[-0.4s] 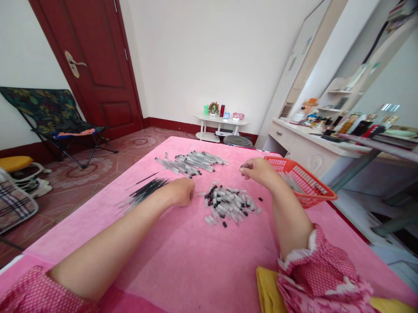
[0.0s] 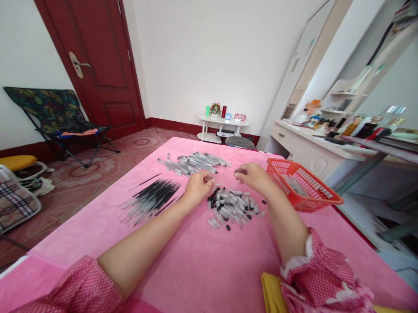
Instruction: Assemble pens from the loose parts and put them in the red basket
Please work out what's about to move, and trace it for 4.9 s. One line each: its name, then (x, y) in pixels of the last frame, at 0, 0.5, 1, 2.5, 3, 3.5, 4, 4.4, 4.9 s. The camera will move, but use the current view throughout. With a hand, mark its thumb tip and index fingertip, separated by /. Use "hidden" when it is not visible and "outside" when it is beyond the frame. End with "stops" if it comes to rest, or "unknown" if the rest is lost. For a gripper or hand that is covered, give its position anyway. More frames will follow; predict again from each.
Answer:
translucent pen barrel: hidden hidden hidden (221, 171) (230, 167) (258, 156) (247, 160) (240, 162) (220, 183)
clear pen cap: hidden hidden hidden (203, 178) (212, 180) (207, 175) (210, 186) hidden hidden
black pen end plug: hidden hidden hidden hidden (243, 155) (275, 150) (260, 151) (254, 150) (231, 161)
left hand: (214, 182)/(214, 184) (215, 187)/(216, 188) (216, 188)/(217, 189) (210, 179)/(212, 178) (216, 177)/(214, 186) (209, 173)/(210, 181) (222, 188)/(221, 186) (222, 181)/(222, 173) (207, 170)/(208, 158)
right hand: (236, 176)/(234, 177) (216, 163)/(212, 160) (215, 162)/(214, 163) (230, 168)/(229, 167) (225, 167)/(224, 171) (251, 154)/(250, 156) (241, 158)/(239, 162) (236, 160)/(235, 165) (217, 179)/(213, 186)

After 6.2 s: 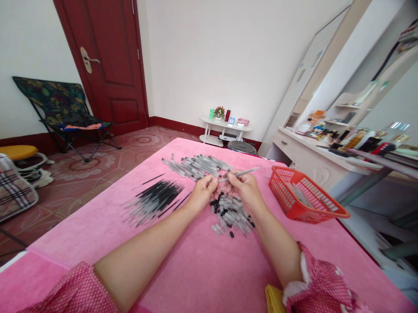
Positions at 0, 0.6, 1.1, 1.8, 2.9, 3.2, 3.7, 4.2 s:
translucent pen barrel: (240, 173) (238, 174) (239, 175) (240, 175) (247, 165) (241, 166) (259, 169) (250, 167)
black ink refill: hidden hidden hidden hidden (231, 175) (230, 177) (208, 175) (170, 189)
left hand: (219, 177)/(219, 189) (214, 174)/(217, 192) (220, 179)/(218, 189) (214, 175)/(212, 191) (218, 178)/(224, 189) (219, 179)/(223, 191) (204, 184)/(194, 197) (187, 190)/(178, 192)
right hand: (227, 174)/(225, 177) (226, 175)/(225, 178) (228, 176)/(226, 178) (231, 175)/(228, 176) (236, 173)/(233, 169) (231, 176)/(230, 175) (254, 164)/(247, 170) (249, 163)/(241, 170)

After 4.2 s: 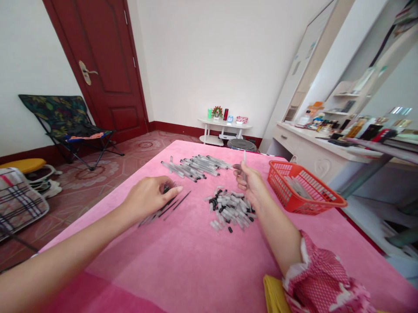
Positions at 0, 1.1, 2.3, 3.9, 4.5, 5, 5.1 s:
translucent pen barrel: hidden hidden (214, 174) (233, 169) (232, 168) (233, 168) (248, 161)
black pen end plug: hidden hidden hidden (247, 159) (248, 159) (249, 158) (265, 154)
left hand: (182, 189)/(175, 192) (213, 175)/(217, 179) (212, 177)/(219, 184) (213, 173)/(213, 189) (213, 172)/(211, 185) unknown

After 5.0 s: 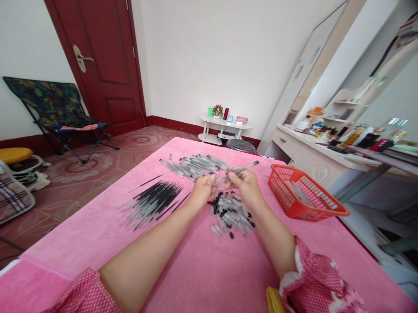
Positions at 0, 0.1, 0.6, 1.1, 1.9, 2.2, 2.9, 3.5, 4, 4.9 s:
translucent pen barrel: (239, 171) (255, 165) (259, 167) (245, 169) (226, 184) (229, 185) (229, 185) (226, 188) (227, 185) (234, 181)
clear pen cap: (217, 181) (209, 184) (213, 183) hidden hidden hidden hidden hidden hidden hidden
black pen end plug: (257, 163) (274, 160) (274, 161) (261, 157) (215, 178) hidden hidden hidden hidden (205, 179)
right hand: (231, 171)/(232, 171) (245, 165)/(245, 165) (250, 164)/(250, 169) (238, 169)/(239, 174) (234, 193)/(233, 195) (239, 189)/(236, 188) (238, 190)/(237, 187) (237, 191)/(235, 188) (236, 189)/(235, 187) (239, 181)/(240, 181)

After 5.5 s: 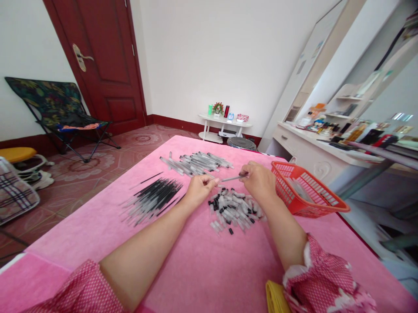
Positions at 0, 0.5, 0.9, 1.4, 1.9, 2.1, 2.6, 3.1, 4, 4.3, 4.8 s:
translucent pen barrel: (234, 178) (249, 166) (246, 167) (288, 159) (301, 162) (299, 174) hidden hidden hidden hidden hidden
black ink refill: (225, 180) (186, 179) (159, 199) hidden hidden hidden hidden hidden hidden hidden hidden
black pen end plug: (267, 206) (267, 206) (267, 206) (267, 206) (267, 206) (267, 206) (267, 206) (267, 206) (267, 206) (267, 206) (251, 194)
left hand: (220, 179)/(217, 188) (175, 178)/(170, 189) (163, 200)/(156, 199) (208, 168)/(215, 171) (208, 168)/(217, 172) (213, 172)/(221, 177) (207, 175)/(212, 178) stops
right hand: (242, 177)/(242, 177) (252, 174)/(253, 170) (244, 173)/(243, 173) (288, 154)/(285, 150) (291, 158)/(302, 151) (296, 169)/(301, 166) (259, 165)/(255, 164) (212, 167)/(211, 162) (237, 181)/(234, 182) (270, 199)/(263, 197) (254, 197)/(250, 196)

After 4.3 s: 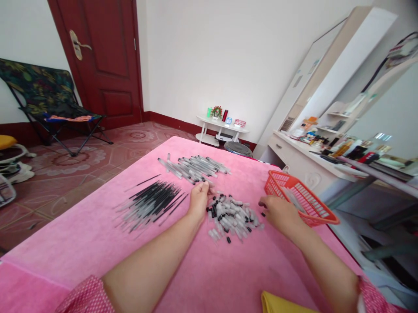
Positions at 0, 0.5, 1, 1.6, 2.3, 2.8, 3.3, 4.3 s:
black pen end plug: (263, 214) (249, 202) hidden hidden hidden hidden hidden hidden
translucent pen barrel: hidden hidden (219, 172) (226, 171) (236, 176) (236, 178) (239, 178) (224, 183)
clear pen cap: hidden hidden hidden (213, 172) (216, 186) (216, 189) (215, 186) hidden
left hand: (210, 181)/(213, 186) (209, 181)/(213, 186) (209, 181)/(213, 186) (207, 181)/(203, 176) (221, 186)/(220, 185) (216, 180)/(215, 197) (214, 179)/(213, 191) (214, 182)/(216, 174)
right hand: (268, 209)/(260, 206) (252, 206)/(248, 204) (227, 177)/(222, 176) (233, 169)/(233, 175) (227, 178)/(225, 179) (224, 181)/(224, 182) (232, 177)/(230, 178) (233, 197)/(230, 196)

